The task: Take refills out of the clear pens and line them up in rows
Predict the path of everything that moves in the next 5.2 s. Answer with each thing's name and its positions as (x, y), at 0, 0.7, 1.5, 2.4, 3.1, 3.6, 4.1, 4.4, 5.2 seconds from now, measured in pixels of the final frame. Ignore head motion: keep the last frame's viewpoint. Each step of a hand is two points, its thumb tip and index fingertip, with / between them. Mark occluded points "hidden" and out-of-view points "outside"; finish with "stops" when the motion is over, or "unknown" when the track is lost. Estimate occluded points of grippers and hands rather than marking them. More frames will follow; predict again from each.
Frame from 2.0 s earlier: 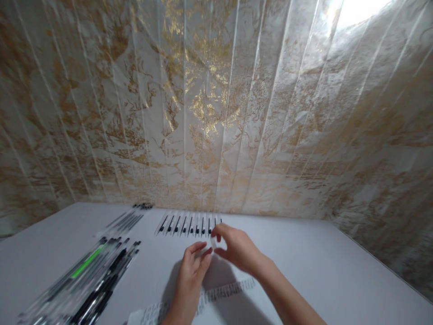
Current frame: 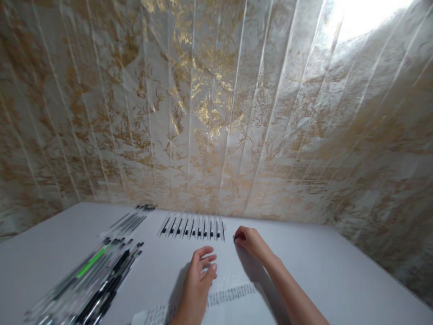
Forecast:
small black pen tip: (235, 238) (227, 238) (230, 238) (226, 236) stops
clear pen barrel: hidden hidden hidden hidden hidden hidden hidden (169, 218) (228, 280)
black ink refill: hidden hidden hidden hidden hidden hidden hidden (166, 220) (224, 282)
left hand: (216, 262)/(211, 252) (216, 262)/(211, 253) (217, 262)/(213, 253) (217, 263)/(213, 253) (216, 264)/(213, 254) (207, 244)/(205, 234) (116, 222)/(111, 219) (150, 230)/(154, 235) (206, 283)/(210, 302)
right hand: (238, 242)/(234, 240) (231, 240)/(227, 237) (236, 240)/(231, 237) (230, 239)/(226, 237) (229, 238)/(226, 235) (235, 239)/(233, 239) (268, 258)/(265, 257) (254, 254)/(252, 265) (248, 265)/(255, 293)

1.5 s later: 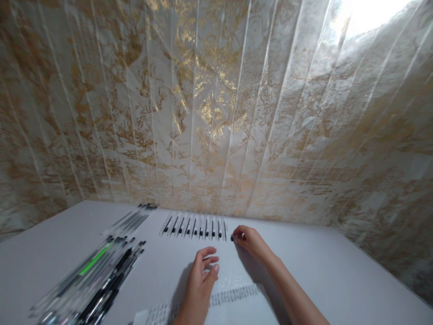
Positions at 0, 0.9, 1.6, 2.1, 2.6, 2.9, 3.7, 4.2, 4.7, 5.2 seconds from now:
clear pen barrel: hidden hidden hidden hidden hidden (171, 217) (231, 281) (233, 283) (227, 286) (234, 287)
black ink refill: hidden hidden hidden hidden hidden (169, 219) (226, 283) (229, 285) (222, 287) (230, 288)
left hand: (220, 263)/(215, 253) (220, 263)/(216, 254) (219, 264)/(215, 254) (209, 244)/(207, 234) (119, 220)/(115, 217) (153, 229)/(157, 233) (208, 284)/(212, 302) (211, 291)/(214, 298) (211, 292)/(215, 289) (216, 291)/(216, 314)
right hand: (239, 241)/(233, 238) (232, 240)/(228, 237) (232, 238)/(228, 235) (237, 240)/(235, 239) (271, 259)/(268, 258) (257, 255)/(255, 267) (251, 266)/(258, 295) (250, 268)/(259, 293) (245, 271)/(258, 291) (251, 278)/(254, 295)

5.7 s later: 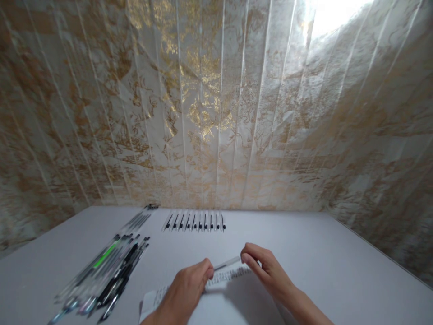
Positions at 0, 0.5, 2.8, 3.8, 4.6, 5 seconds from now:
clear pen barrel: (227, 263) (228, 260) (230, 219) (226, 222) stops
black ink refill: (222, 265) (223, 264) (234, 220) (229, 223) (228, 223) (226, 220)
clear pen cap: hidden hidden hidden hidden (217, 267) (208, 256)
left hand: (209, 268)/(209, 283) (213, 271)/(219, 275) (225, 283)/(233, 277) unknown
right hand: (243, 253)/(248, 267) (231, 260)/(224, 260) (238, 224)/(235, 220) (232, 221)/(228, 217) (234, 232)/(231, 227) (226, 247)/(217, 243)

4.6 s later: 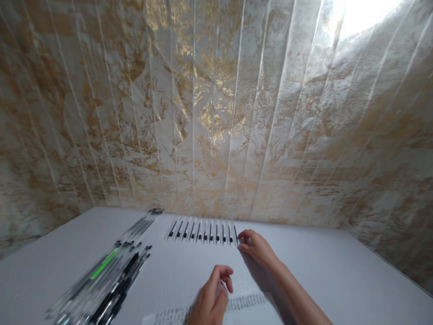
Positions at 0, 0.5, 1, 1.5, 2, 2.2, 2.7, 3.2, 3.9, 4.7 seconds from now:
small black pen tip: hidden hidden hidden hidden hidden hidden hidden hidden (252, 245) (241, 241)
clear pen cap: (224, 289) (215, 275) (224, 251) (240, 230) hidden hidden hidden hidden hidden hidden
left hand: (229, 288)/(232, 278) (223, 273)/(220, 257) (215, 272)/(214, 253) (220, 276)/(220, 259) (221, 279)/(221, 259) stops
right hand: (242, 246)/(239, 240) (234, 266)/(224, 260) (228, 257)/(223, 249) (240, 236)/(236, 231) (252, 238)/(243, 233) (257, 245)/(247, 242) (255, 244)/(247, 242) (255, 244)/(251, 245) (259, 249)/(250, 246) (245, 243)/(241, 242)

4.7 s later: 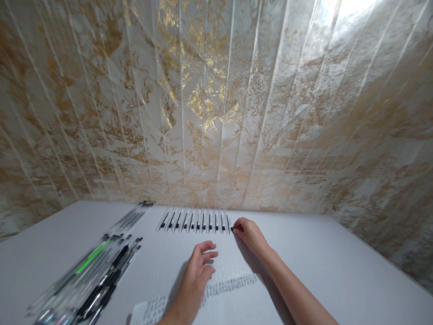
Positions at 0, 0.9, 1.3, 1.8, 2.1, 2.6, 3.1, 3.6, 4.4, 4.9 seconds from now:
clear pen barrel: hidden hidden hidden hidden hidden (133, 205) (230, 284) (228, 293) (228, 299) (230, 287)
black ink refill: hidden hidden hidden hidden hidden (131, 208) (224, 285) (221, 295) (222, 301) (223, 292)
left hand: (212, 267)/(213, 248) (212, 268)/(213, 248) (213, 266)/(213, 248) (211, 264)/(212, 245) (167, 215)/(168, 210) (134, 214)/(133, 213) (211, 296)/(211, 300) (209, 307)/(211, 300) (208, 306)/(215, 301) (209, 297)/(211, 306)
right hand: (237, 231)/(233, 230) (236, 231)/(232, 230) (240, 227)/(232, 226) (242, 226)/(233, 224) (255, 233)/(248, 228) (276, 249)/(272, 251) (249, 270)/(258, 292) (249, 280)/(259, 300) (246, 285)/(255, 306) (252, 285)/(250, 284)

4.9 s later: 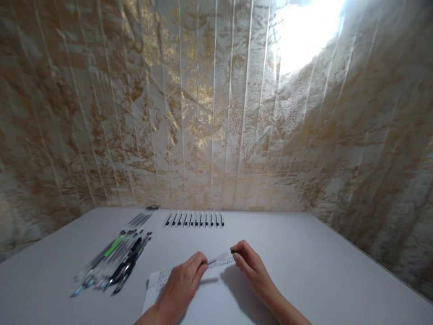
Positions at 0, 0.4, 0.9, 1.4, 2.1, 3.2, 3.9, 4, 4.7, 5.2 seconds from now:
clear pen barrel: (219, 257) (219, 262) (222, 253) (229, 241) (227, 222) stops
black ink refill: (214, 261) (215, 264) (222, 253) (229, 246) (231, 223) (228, 222) stops
left hand: (204, 264)/(206, 272) (209, 267)/(213, 270) (206, 263)/(206, 264) (227, 250)/(227, 260) (231, 287)/(230, 277) (222, 282)/(231, 276) (220, 284)/(231, 277) (220, 284)/(231, 277) (219, 284)/(231, 273) (209, 245)/(212, 233)
right hand: (234, 253)/(234, 255) (224, 258)/(220, 257) (246, 237)/(237, 242) (227, 228)/(226, 236) (233, 229)/(232, 221) (229, 232)/(228, 226) (230, 229)/(228, 224) (230, 229)/(228, 224) (229, 229)/(227, 224) (230, 227)/(225, 220)

